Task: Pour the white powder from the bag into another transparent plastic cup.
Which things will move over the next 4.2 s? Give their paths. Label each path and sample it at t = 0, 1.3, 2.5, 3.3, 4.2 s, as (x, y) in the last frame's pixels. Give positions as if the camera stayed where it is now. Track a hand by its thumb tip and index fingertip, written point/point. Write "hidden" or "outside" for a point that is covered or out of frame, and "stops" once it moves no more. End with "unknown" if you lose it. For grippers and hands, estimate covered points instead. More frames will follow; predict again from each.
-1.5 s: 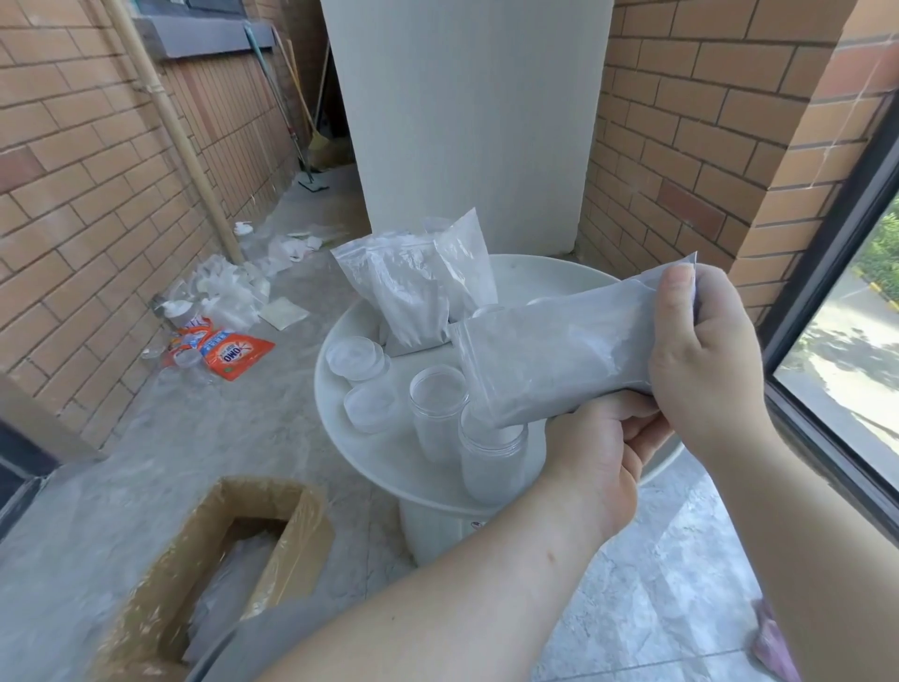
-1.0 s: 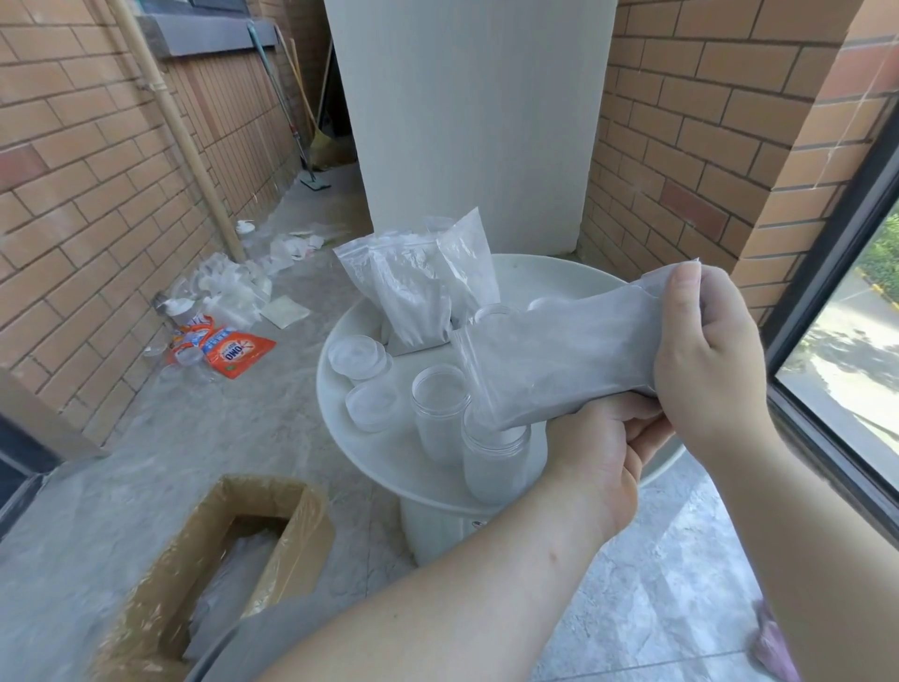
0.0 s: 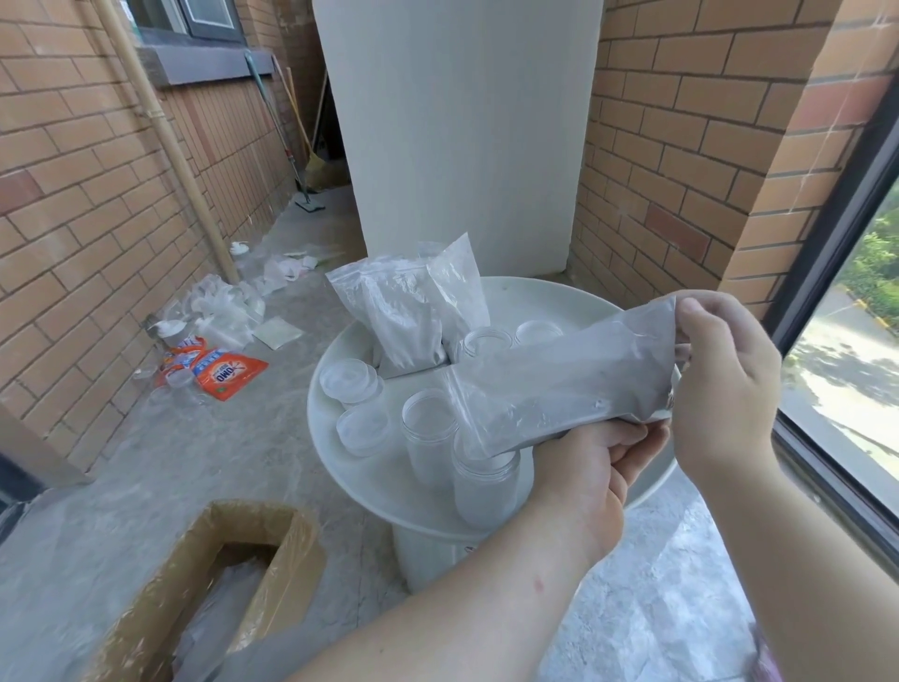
translucent plastic powder bag: (565, 380) (540, 381) (513, 377) (514, 375) (528, 366)
left hand: (642, 446)/(644, 405) (650, 436)/(651, 393) (641, 429)/(644, 409) (641, 424)/(649, 398) (646, 421)/(651, 396)
right hand: (695, 311)/(655, 315) (639, 302)/(627, 314) (617, 287)/(602, 309) (620, 306)/(609, 324) (639, 280)/(625, 307)

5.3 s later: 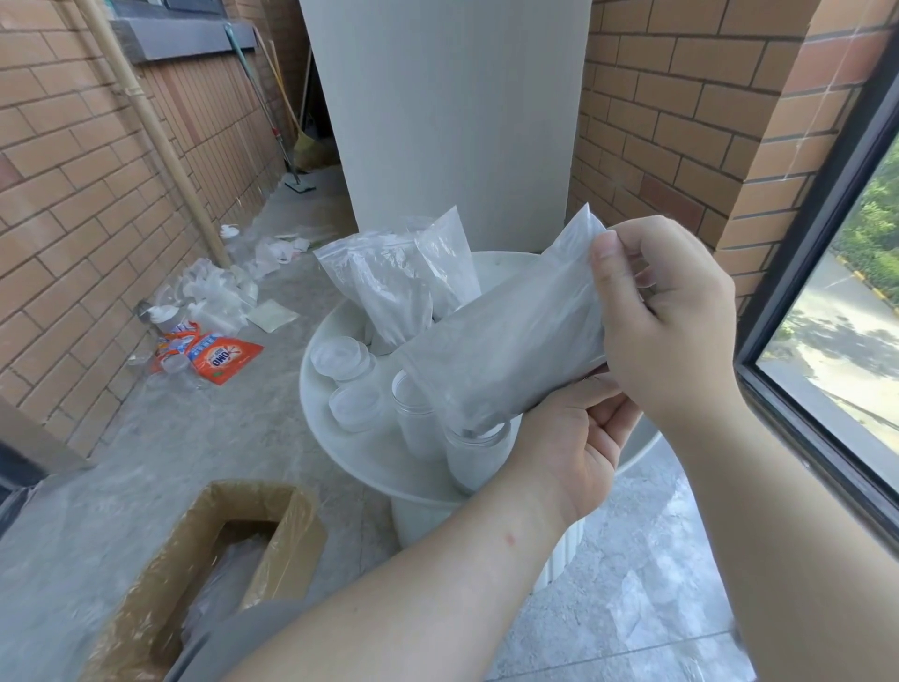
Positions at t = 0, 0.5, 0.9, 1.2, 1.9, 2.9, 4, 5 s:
translucent plastic powder bag: (508, 335) (511, 335) (502, 339) (503, 340) (506, 338) (499, 334) (493, 332) (489, 341)
right hand: (614, 238)/(602, 268) (616, 237)/(604, 267) (607, 245)/(595, 274) (606, 249)/(596, 276) (612, 281)/(601, 298) (601, 258)/(599, 283) (598, 247)/(593, 275) (588, 268)/(588, 291)

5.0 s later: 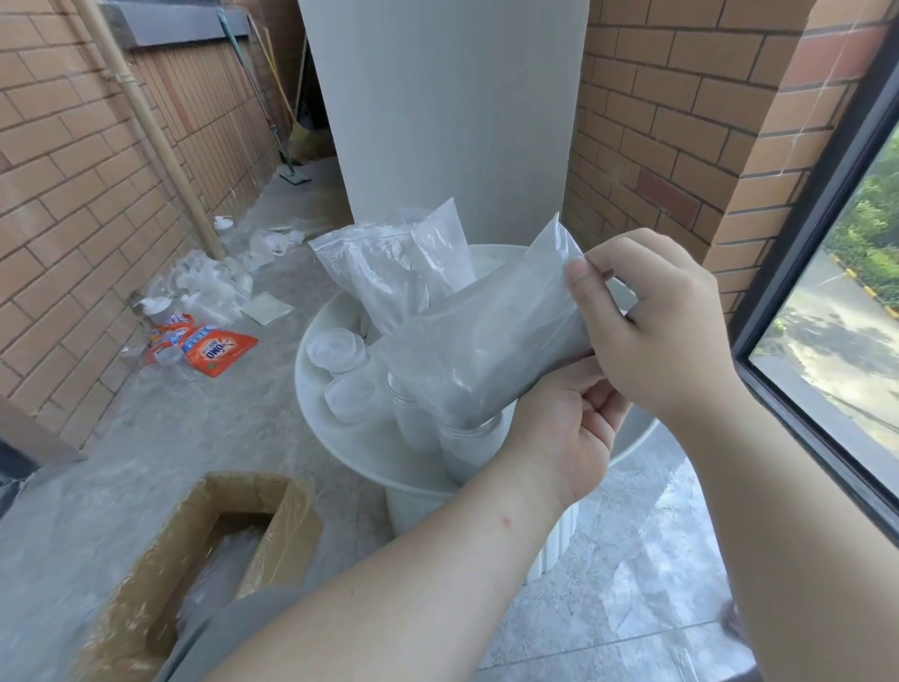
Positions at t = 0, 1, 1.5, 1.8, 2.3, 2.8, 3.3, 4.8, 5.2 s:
right hand: (585, 259)/(585, 282) (599, 292)/(600, 311) (594, 260)/(594, 283) (577, 259)/(579, 279) (578, 254)/(578, 274) (579, 251)/(579, 271) (580, 249)/(580, 269) (578, 245)/(578, 266) (581, 242)/(581, 263)

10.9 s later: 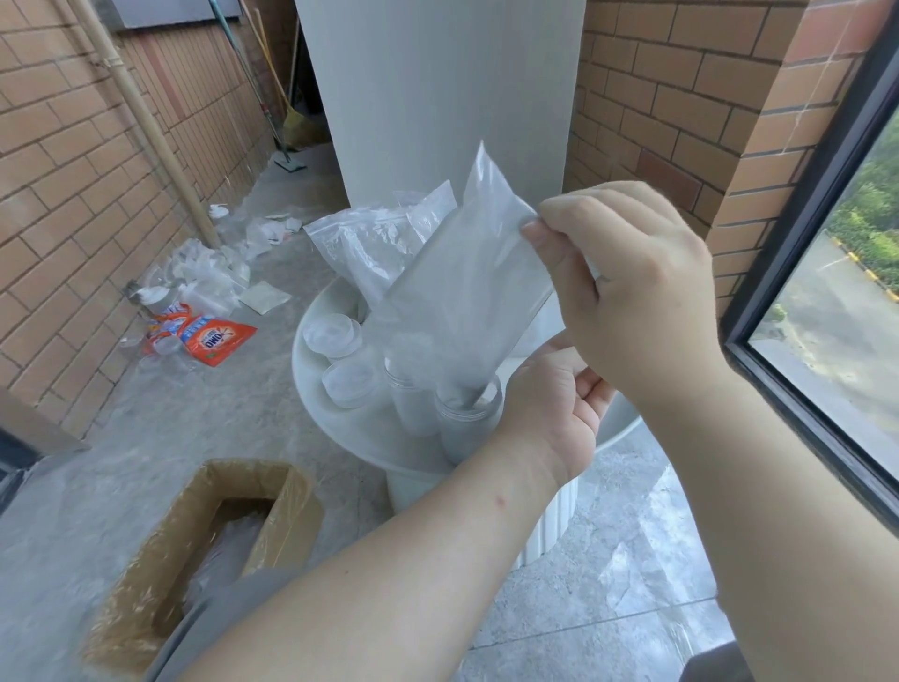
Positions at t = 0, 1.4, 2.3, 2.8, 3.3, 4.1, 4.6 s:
translucent plastic powder bag: (458, 284) (435, 292) (432, 295) (441, 295) (453, 304) stops
left hand: (596, 361)/(597, 338) (607, 370)/(608, 332) (607, 373)/(608, 333) (616, 380)/(619, 346) (445, 315)/(424, 315) (433, 348)/(416, 365) (430, 349)/(412, 369)
right hand: (551, 202)/(548, 226) (495, 199)/(510, 225) (483, 198)/(493, 221) (499, 203)/(509, 221) (513, 211)/(524, 226) (504, 425)/(500, 348) (495, 424)/(477, 354)

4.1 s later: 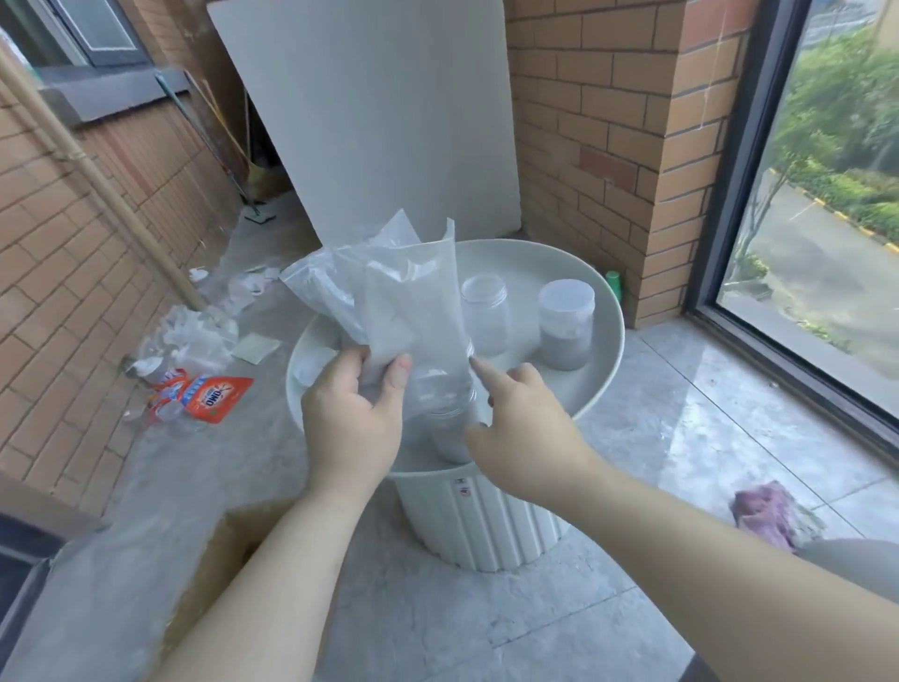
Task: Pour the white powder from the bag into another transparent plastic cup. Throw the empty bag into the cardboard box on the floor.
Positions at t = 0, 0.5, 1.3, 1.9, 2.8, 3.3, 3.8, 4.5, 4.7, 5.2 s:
translucent plastic powder bag: (416, 321) (411, 321) (415, 329) (414, 327) (372, 301) (312, 318) (118, 529) (157, 676) outside outside
left hand: (399, 359)/(387, 376) (397, 361)/(385, 381) (397, 362)/(382, 380) (395, 362)/(383, 377) (373, 336)/(370, 340) (321, 340)/(325, 336) (122, 537)/(129, 544) outside/(110, 674) (93, 662)/(77, 665) (176, 470)/(183, 466)
right hand: (476, 414)/(461, 348) (467, 415)/(441, 357) (470, 428)/(436, 370) (474, 419)/(440, 367) (474, 359)/(463, 369) (407, 343)/(408, 369) (207, 559)/(217, 588) outside (205, 670)/outside (227, 530)/(232, 555)

